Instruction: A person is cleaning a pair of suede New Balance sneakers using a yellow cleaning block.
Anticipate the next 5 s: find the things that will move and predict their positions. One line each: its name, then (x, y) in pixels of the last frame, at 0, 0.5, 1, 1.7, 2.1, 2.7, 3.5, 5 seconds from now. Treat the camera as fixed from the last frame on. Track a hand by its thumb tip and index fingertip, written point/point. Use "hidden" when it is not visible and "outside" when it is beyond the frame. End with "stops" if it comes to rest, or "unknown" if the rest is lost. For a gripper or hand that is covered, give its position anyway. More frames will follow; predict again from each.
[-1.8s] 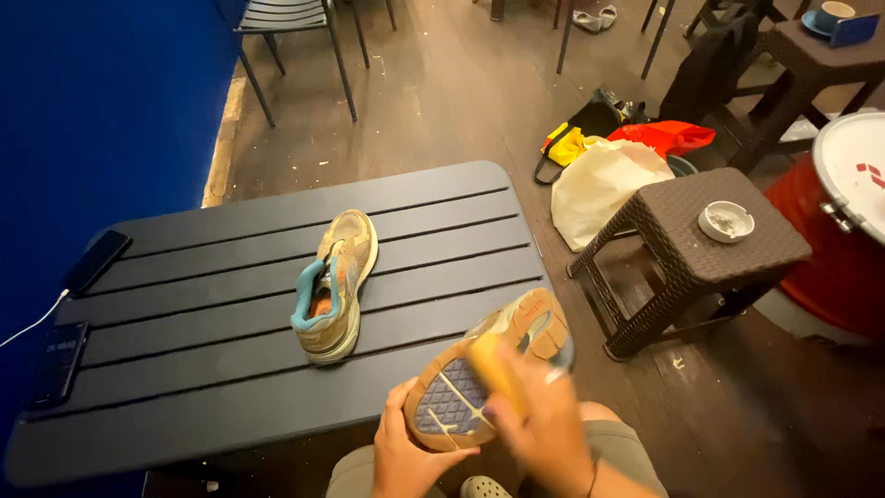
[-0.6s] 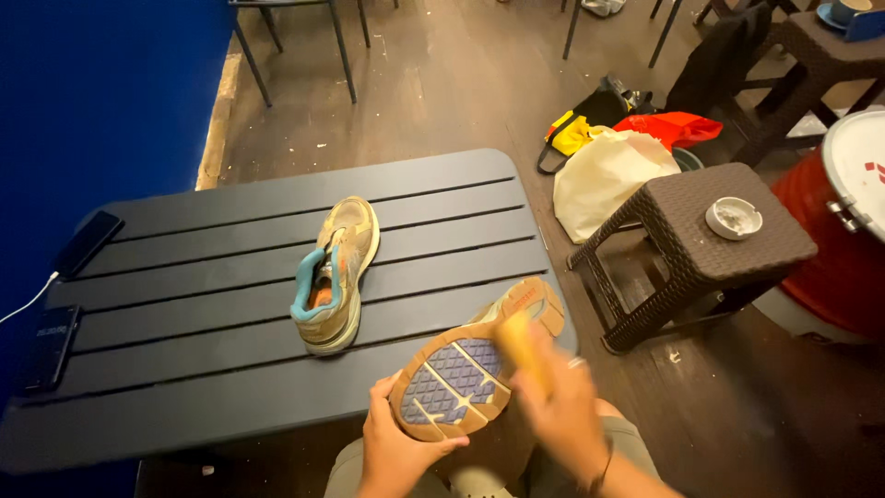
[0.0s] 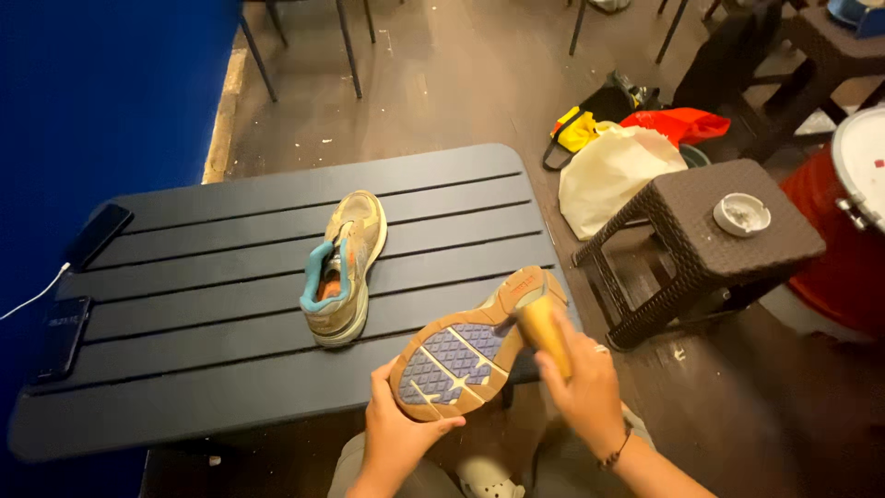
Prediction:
tan suede New Balance sneaker: (477, 344) (481, 342) (492, 343) (490, 350) (490, 351) (501, 344) (495, 347) (481, 347)
yellow wooden cleaning brush: (545, 336) (509, 362) (448, 441) (535, 326) (516, 345) (456, 419) (476, 405) (529, 331)
left hand: (465, 422)/(403, 361) (471, 422)/(412, 366) (455, 410)/(419, 367) (481, 438)/(424, 372) (483, 436)/(422, 374) (471, 429)/(436, 377) (469, 425)/(431, 368) (477, 432)/(414, 369)
right hand: (538, 362)/(550, 318) (505, 389)/(516, 340) (460, 461)/(451, 415) (530, 353)/(541, 314) (509, 373)/(517, 328) (468, 443)/(464, 400) (476, 444)/(473, 394) (523, 361)/(531, 315)

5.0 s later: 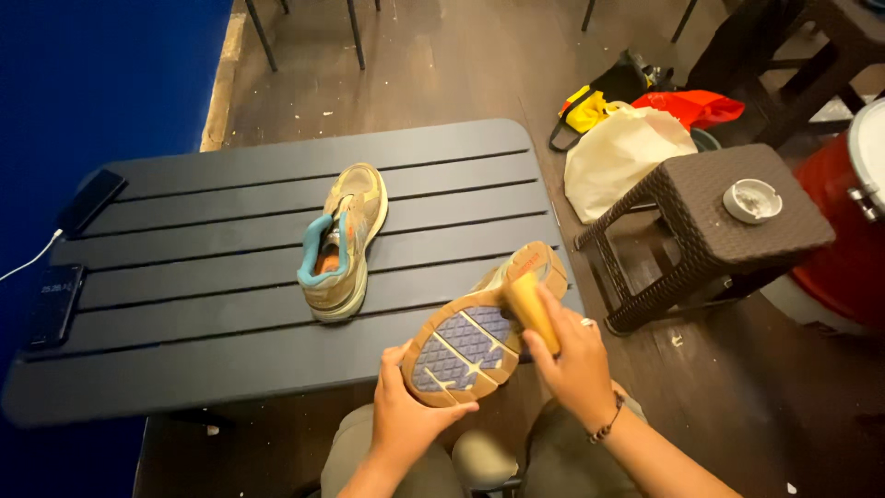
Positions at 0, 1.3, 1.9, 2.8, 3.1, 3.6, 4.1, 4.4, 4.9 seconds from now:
tan suede New Balance sneaker: (483, 326) (490, 332) (493, 323) (489, 323) (483, 317) (477, 325) (479, 327) (482, 329) (502, 322)
yellow wooden cleaning brush: (532, 311) (512, 328) (473, 370) (468, 385) (492, 370) (552, 290) (556, 283) (546, 283) (471, 370)
left hand: (476, 410)/(414, 346) (488, 420)/(431, 352) (477, 404)/(428, 350) (469, 405)/(418, 349) (471, 403)/(408, 346) (469, 405)/(407, 344) (470, 411)/(410, 346) (475, 415)/(416, 347) (479, 414)/(430, 348)
right hand: (525, 341)/(535, 295) (502, 363)/(514, 312) (472, 404)/(474, 356) (482, 411)/(479, 368) (502, 382)/(499, 339) (544, 322)/(553, 278) (546, 313)/(558, 270) (540, 317)/(550, 273) (481, 388)/(484, 339)

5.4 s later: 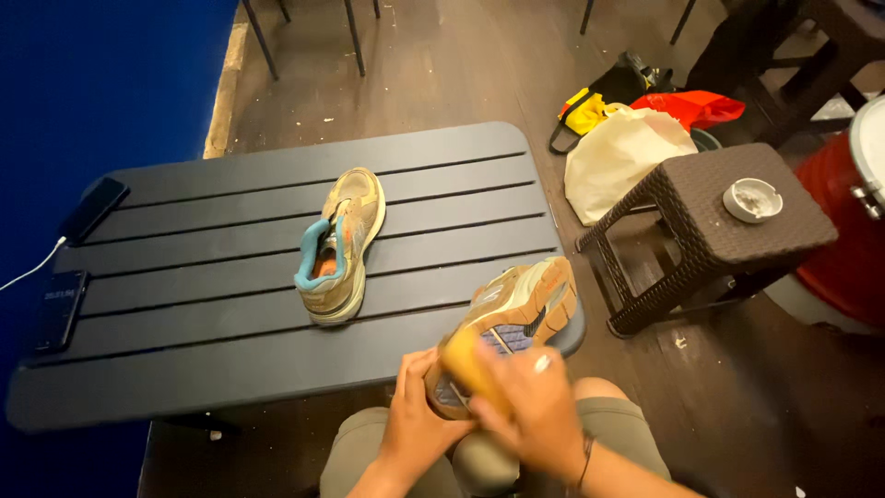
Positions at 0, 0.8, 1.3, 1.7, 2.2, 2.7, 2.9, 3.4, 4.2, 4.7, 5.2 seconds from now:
tan suede New Balance sneaker: (505, 328) (486, 323) (478, 323) (472, 326) (464, 323) (451, 323) (455, 326) (459, 331) (458, 329) (458, 324) (463, 320)
yellow wooden cleaning brush: (474, 368) (467, 379) (533, 308) (536, 304) (562, 281) (553, 282) (526, 307) (563, 274) (546, 288) (556, 288) (574, 274)
left hand: (476, 414)/(439, 352) (466, 407)/(413, 349) (460, 405)/(407, 346) (454, 404)/(401, 346) (430, 398)/(388, 335) (410, 397)/(375, 331) (413, 402)/(378, 338) (419, 410)/(387, 338) (423, 405)/(386, 333) (423, 399)/(385, 333) (425, 397)/(387, 332)
right hand: (473, 399)/(469, 360) (480, 398)/(475, 358) (524, 344)/(532, 298) (543, 318)/(554, 274) (551, 311)/(561, 268) (551, 312)/(556, 269) (536, 324)/(544, 281) (544, 302)/(565, 263) (547, 304)/(564, 265) (554, 307)/(572, 270) (557, 300)/(577, 261)

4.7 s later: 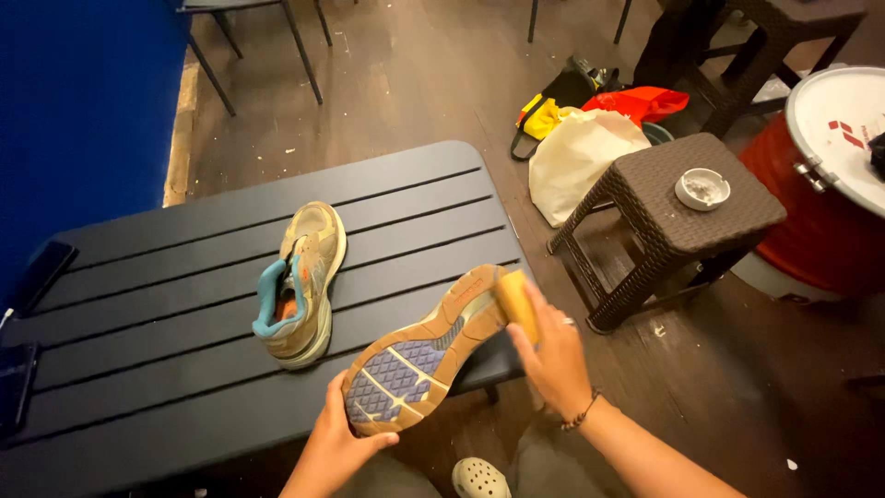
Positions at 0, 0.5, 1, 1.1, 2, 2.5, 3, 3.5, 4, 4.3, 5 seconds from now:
tan suede New Balance sneaker: (426, 353) (430, 349) (438, 345) (436, 348) (452, 346) (458, 341) (464, 349) stops
yellow wooden cleaning brush: (517, 306) (533, 290) (468, 362) (474, 350) (436, 418) (440, 401) (425, 419) (440, 406) (441, 409) (414, 445) (439, 413)
left hand: (396, 436)/(353, 371) (397, 434)/(354, 370) (409, 435)/(365, 370) (410, 435)/(366, 370) (431, 438)/(372, 366) (435, 434)/(390, 365) (447, 439)/(403, 375) (450, 448)/(400, 378) (448, 443)/(401, 378) (427, 432)/(405, 379) (442, 435)/(399, 381)
right hand: (517, 325)/(531, 285) (520, 318)/(534, 277) (474, 379)/(477, 330) (478, 372)/(480, 325) (450, 432)/(445, 386) (440, 437)/(433, 391) (441, 445)/(435, 398) (446, 437)/(447, 388) (449, 432)/(443, 386) (433, 443)/(427, 417) (451, 422)/(440, 395)

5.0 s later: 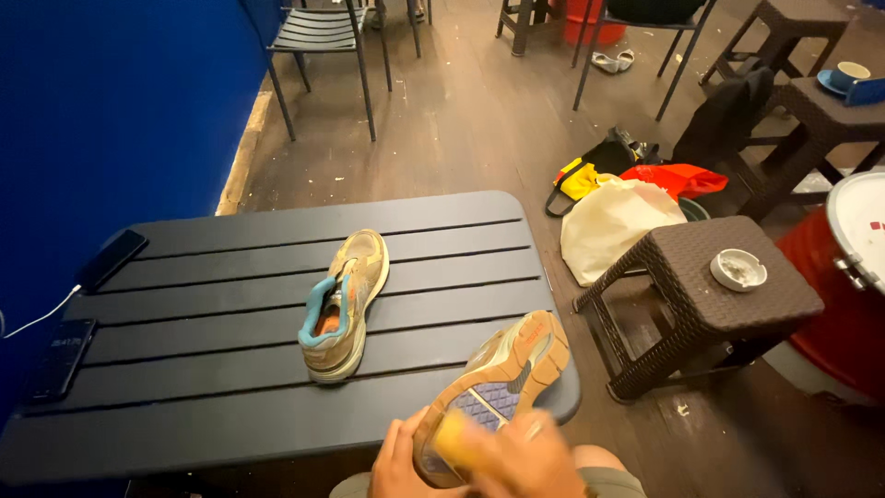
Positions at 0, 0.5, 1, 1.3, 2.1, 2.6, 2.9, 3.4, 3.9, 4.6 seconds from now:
tan suede New Balance sneaker: (494, 389) (498, 387) (483, 396) (482, 394) (481, 387) (475, 387) (472, 385) (468, 384) (471, 386) (486, 387)
yellow wooden cleaning brush: (466, 444) (443, 468) (508, 383) (517, 373) (485, 417) (530, 364) (538, 359) (525, 378) (513, 393) (458, 443)
left hand: (463, 469)/(428, 408) (460, 465)/(434, 408) (472, 485)/(423, 408) (469, 485)/(418, 407) (460, 481)/(413, 405) (453, 474)/(408, 401) (447, 470)/(404, 397) (442, 466)/(400, 394) (445, 469)/(402, 394) (453, 474)/(414, 401)
right hand: (476, 456)/(470, 426) (471, 478)/(457, 440) (506, 417)/(510, 374) (515, 405)/(521, 360) (490, 436)/(500, 383) (520, 395)/(527, 349) (531, 390)/(537, 346) (525, 401)/(522, 358) (520, 409)/(515, 364) (467, 474)/(460, 426)

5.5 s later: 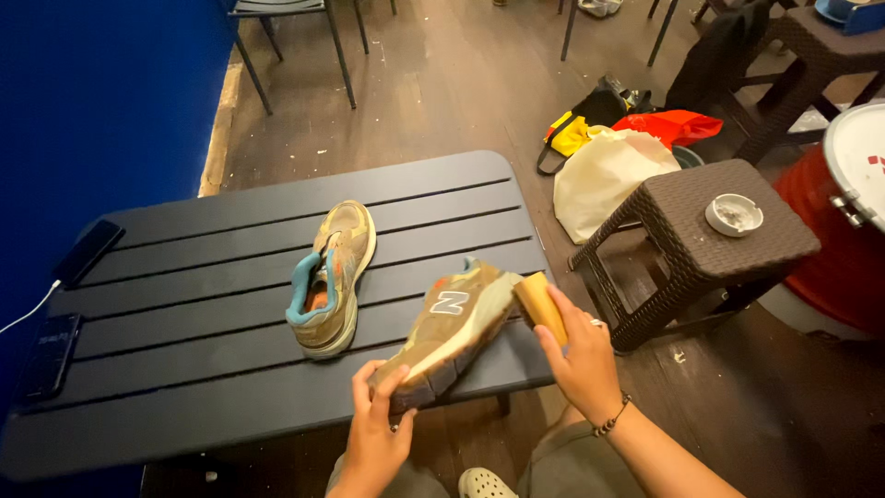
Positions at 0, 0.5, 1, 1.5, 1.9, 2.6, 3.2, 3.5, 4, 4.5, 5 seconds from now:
tan suede New Balance sneaker: (452, 331) (459, 340) (441, 345) stops
yellow wooden cleaning brush: (542, 308) (503, 348) (509, 340) (486, 369) (535, 307) (516, 333) (503, 358) (512, 337) (510, 333) (512, 332) (516, 324)
left hand: (409, 412)/(406, 370) (379, 430)/(406, 378) (354, 431)/(383, 384) stops
right hand: (540, 331)/(547, 291) (509, 369)/(506, 330) (506, 370)/(505, 333) (496, 384)/(489, 342) (532, 332)/(531, 292) (522, 352)/(517, 312) (509, 370)/(503, 330) (514, 358)/(515, 314) (513, 361)/(509, 321) (516, 357)/(512, 316) (521, 348)/(512, 313)

